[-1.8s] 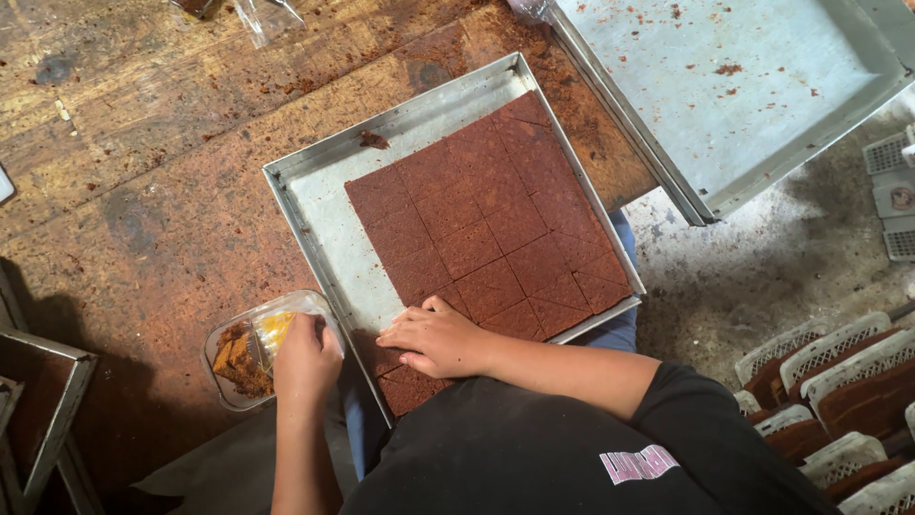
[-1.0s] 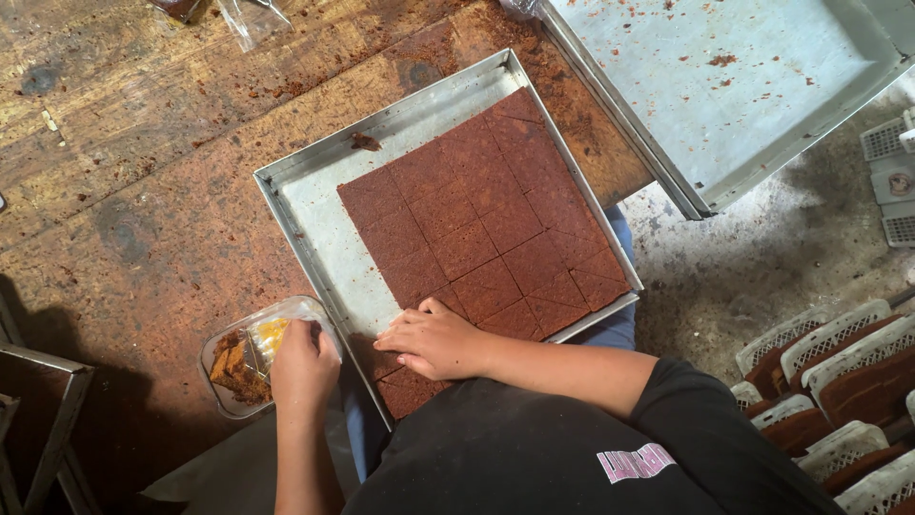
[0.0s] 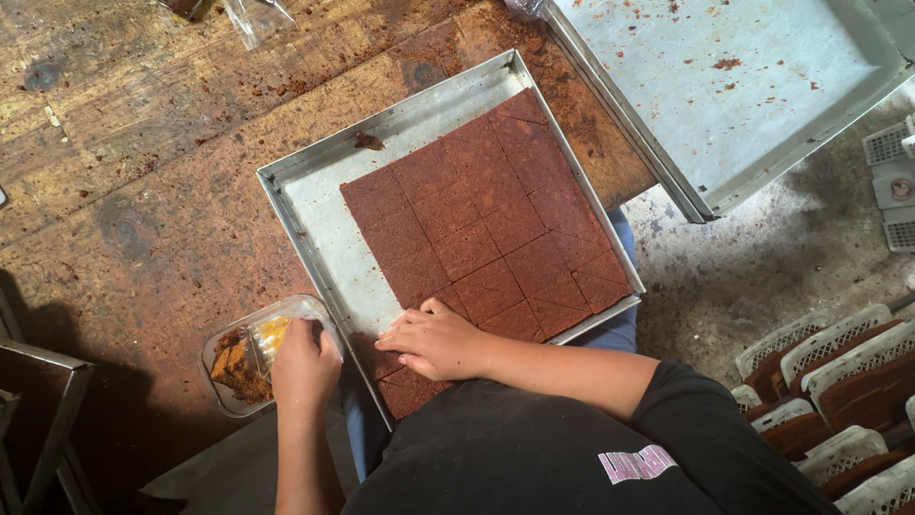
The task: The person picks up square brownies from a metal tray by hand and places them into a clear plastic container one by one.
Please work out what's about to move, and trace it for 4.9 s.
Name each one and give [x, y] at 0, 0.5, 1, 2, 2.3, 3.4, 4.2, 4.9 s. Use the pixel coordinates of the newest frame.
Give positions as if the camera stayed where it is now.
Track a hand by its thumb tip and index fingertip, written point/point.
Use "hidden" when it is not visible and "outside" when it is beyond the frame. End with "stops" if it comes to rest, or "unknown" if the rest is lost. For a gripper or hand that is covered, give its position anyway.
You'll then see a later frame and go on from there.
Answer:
triangular brownie piece: [376, 358] [375, 356] [355, 337] hidden hidden hidden hidden hidden
triangular brownie piece: [410, 388] [410, 388] [410, 388] [406, 402] [411, 290] [367, 339] hidden hidden
triangular brownie piece: hidden hidden [394, 413] [394, 413] [394, 413] [394, 413] [392, 385] [389, 361]
small clear plastic bag: hidden hidden [305, 329] [298, 326] [294, 328] [326, 333] hidden hidden
left hand: [323, 336]/[319, 332] [324, 334]/[320, 332] [299, 352]/[297, 323] [299, 354]/[306, 343] [332, 346]/[313, 333] [327, 356]/[332, 323] [321, 336]/[316, 331] [296, 338]/[307, 334]
right hand: [403, 359]/[381, 348] [396, 365]/[377, 345] [367, 346]/[339, 328] [419, 414]/[411, 386] [415, 312]/[418, 271] [394, 339]/[369, 335] [393, 409]/[378, 371] [393, 353]/[382, 336]

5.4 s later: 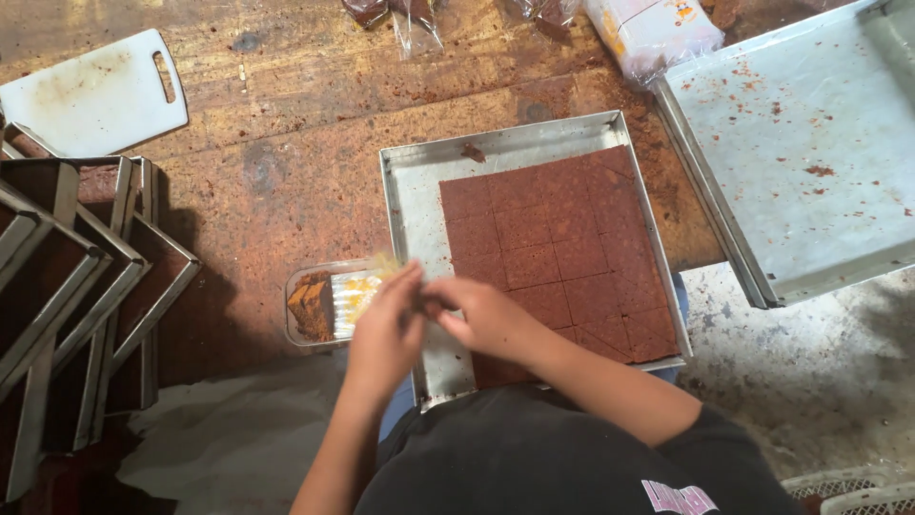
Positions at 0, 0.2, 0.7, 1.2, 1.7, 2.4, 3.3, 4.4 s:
triangular brownie piece: [433, 302] [458, 281] hidden hidden hidden hidden hidden hidden
triangular brownie piece: [470, 190] [470, 190] [457, 193] [445, 203] [535, 243] [476, 316] hidden hidden
triangular brownie piece: hidden hidden hidden hidden [545, 315] hidden [515, 263] [478, 253]
small clear plastic bag: [393, 275] [459, 288] hidden hidden hidden hidden hidden hidden
small clear plastic bag: hidden hidden [383, 282] [384, 287] [386, 277] [472, 319] hidden hidden
small clear plastic bag: hidden hidden hidden hidden hidden hidden [387, 281] [477, 256]
left hand: [418, 315]/[421, 270] [440, 325]/[456, 308] [395, 302]/[401, 304] [381, 316]/[385, 305] [423, 307]/[430, 291] [450, 326]/[474, 300] [401, 308]/[398, 301] [410, 305]/[422, 281]
right hand: [435, 315]/[415, 293] [477, 279]/[446, 267] [439, 211]/[463, 187] [438, 227]/[438, 199] [522, 254]/[541, 223] [502, 315]/[464, 305] [537, 286]/[524, 245] [501, 254]/[475, 247]

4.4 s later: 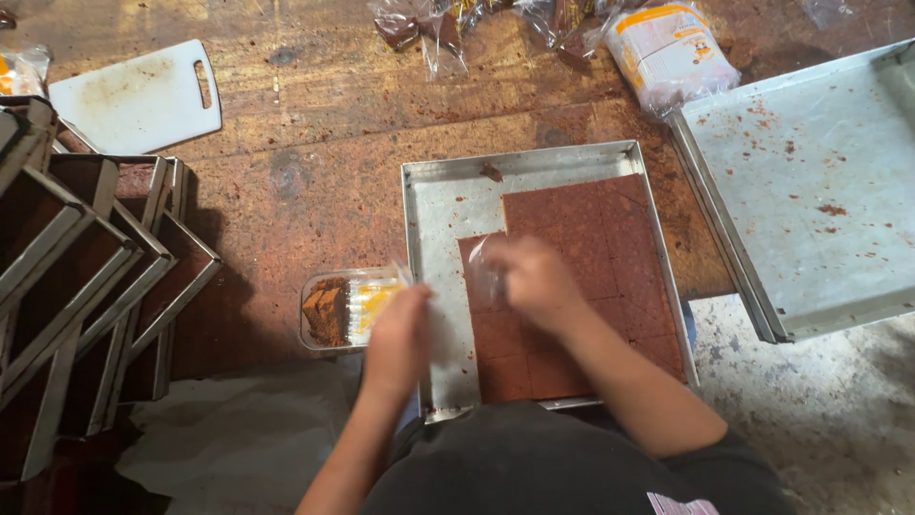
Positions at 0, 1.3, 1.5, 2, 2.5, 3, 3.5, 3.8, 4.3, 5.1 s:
triangular brownie piece: hidden hidden [547, 273] [534, 275] [467, 289] [512, 136] hidden hidden hidden hidden
triangular brownie piece: hidden hidden hidden [490, 286] [490, 286] [490, 286] [471, 285] [482, 290] [565, 258] [473, 311]
small clear plastic bag: hidden [399, 284] [467, 281] hidden hidden hidden hidden hidden hidden hidden
small clear plastic bag: hidden hidden hidden [399, 293] [395, 282] [510, 165] hidden hidden hidden hidden
small clear plastic bag: hidden hidden hidden hidden hidden hidden [374, 271] [382, 301] [384, 297] [417, 315]
left hand: [418, 315]/[431, 293] [425, 328]/[435, 283] [485, 345]/[508, 314] [417, 325]/[401, 323] [399, 321]/[414, 288] [429, 307]/[402, 286] [353, 301]/[365, 296] [400, 324]/[404, 321] [390, 320]/[391, 313] [416, 337]/[415, 288]
right hand: [509, 271]/[484, 262] [496, 302]/[471, 278] [489, 297]/[494, 280] [537, 290]/[526, 263] [504, 309]/[473, 285] [535, 245]/[523, 202] [461, 308]/[459, 274] [490, 306]/[476, 280] [567, 262]/[589, 256] [506, 335]/[493, 316]

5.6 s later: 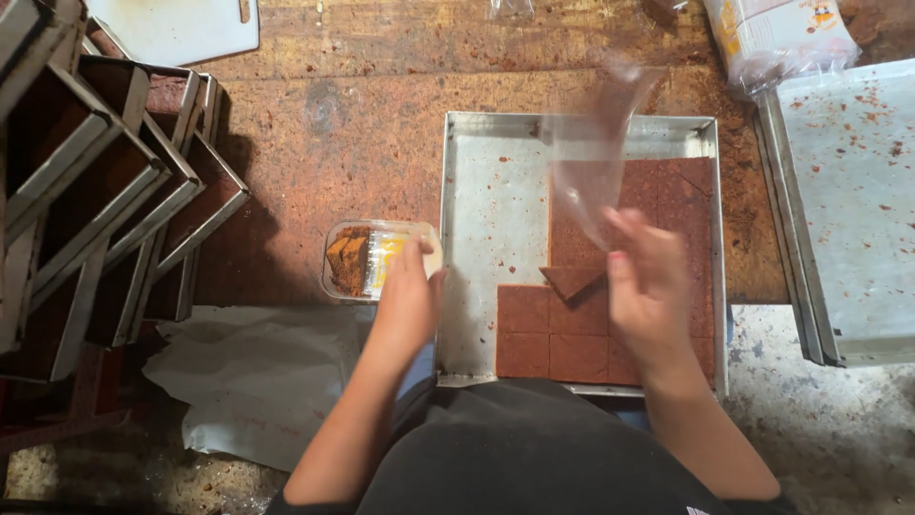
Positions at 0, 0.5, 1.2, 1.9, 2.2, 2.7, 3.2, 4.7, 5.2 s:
triangular brownie piece: [572, 283] [566, 274] [508, 292] hidden hidden hidden hidden hidden hidden
triangular brownie piece: [530, 302] [530, 302] [530, 302] [530, 302] [529, 296] [537, 274] [520, 263] hidden hidden
triangular brownie piece: [532, 349] [532, 349] [532, 349] [532, 349] [532, 349] [532, 349] [532, 349] [532, 349] [511, 357]
small clear plastic bag: hidden [417, 247] [452, 260] hidden hidden hidden hidden hidden hidden
small clear plastic bag: hidden hidden hidden [426, 250] [423, 253] [451, 261] [523, 269] hidden hidden
left hand: [443, 274]/[430, 252] [436, 278]/[444, 254] [467, 303]/[487, 254] [443, 280]/[429, 272] [435, 282]/[438, 273] [462, 298]/[472, 287] [516, 326]/[549, 310] [438, 281]/[430, 255] [420, 277]/[419, 271]
right hand: [622, 257]/[614, 214] [566, 294]/[557, 262] [538, 312]/[532, 305] [531, 291]/[543, 250] [532, 315]/[533, 292] [532, 294]/[543, 264] [545, 281]/[533, 268] [631, 234]/[657, 184] [515, 375]/[511, 342]

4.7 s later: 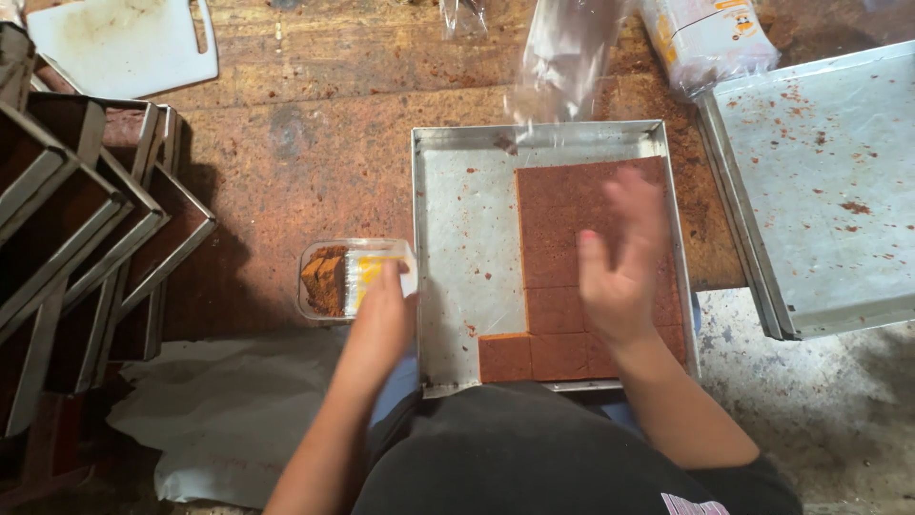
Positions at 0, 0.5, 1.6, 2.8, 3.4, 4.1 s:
triangular brownie piece: [513, 351] [495, 366] hidden hidden hidden hidden
triangular brownie piece: [548, 183] [548, 183] [548, 183] [548, 183] [543, 187] [491, 266]
small clear plastic bag: hidden hidden hidden [393, 267] [395, 267] [425, 263]
left hand: [417, 297]/[407, 272] [399, 295]/[397, 289] [411, 297]/[410, 294] [414, 306]/[412, 298] [417, 299]/[419, 292] [432, 289]/[445, 264]
right hand: [594, 233]/[611, 184] [501, 383]/[495, 352] [546, 254]/[544, 226] [564, 191]/[566, 153] [546, 210]/[542, 182] [495, 289]/[489, 261]

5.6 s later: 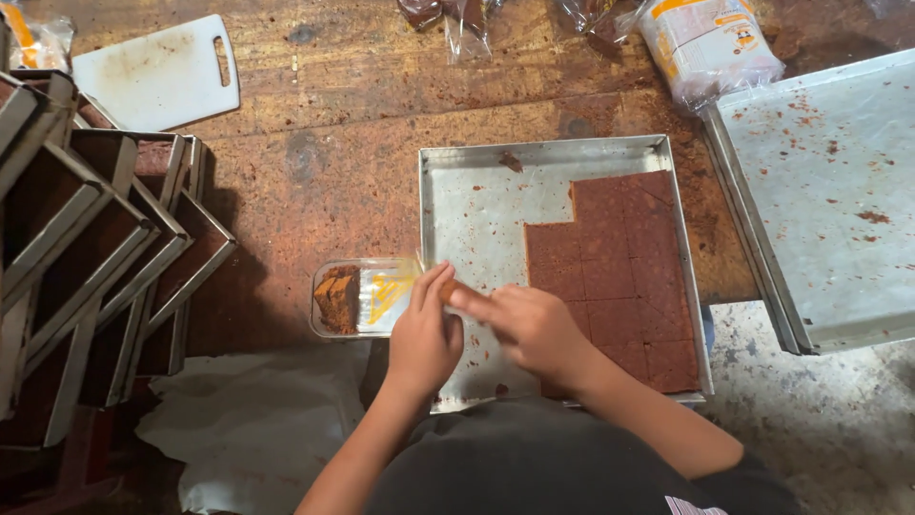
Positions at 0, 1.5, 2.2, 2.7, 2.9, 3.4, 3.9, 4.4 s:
triangular brownie piece: [555, 239] [490, 277] hidden hidden hidden hidden hidden hidden
triangular brownie piece: hidden [551, 234] [500, 248] [491, 283] [580, 89] hidden hidden hidden
triangular brownie piece: hidden hidden hidden hidden [558, 276] [560, 270] [474, 276] hidden
small clear plastic bag: hidden hidden [400, 284] [491, 289] [575, 127] hidden hidden hidden
small clear plastic bag: hidden hidden hidden hidden hidden [404, 287] [484, 280] hidden
left hand: [449, 318]/[451, 271] [492, 347]/[520, 322] [412, 313]/[422, 294] [495, 339]/[525, 319] [428, 311]/[417, 281] [411, 306]/[397, 305] [488, 348]/[516, 316] [412, 310]/[414, 305]
right hand: [491, 312]/[454, 293] [505, 287]/[512, 258] [508, 252]/[497, 223] [511, 291]/[488, 281] [599, 236]/[607, 168] [567, 294]/[570, 264] [505, 301]/[511, 271] [538, 319]/[544, 257]

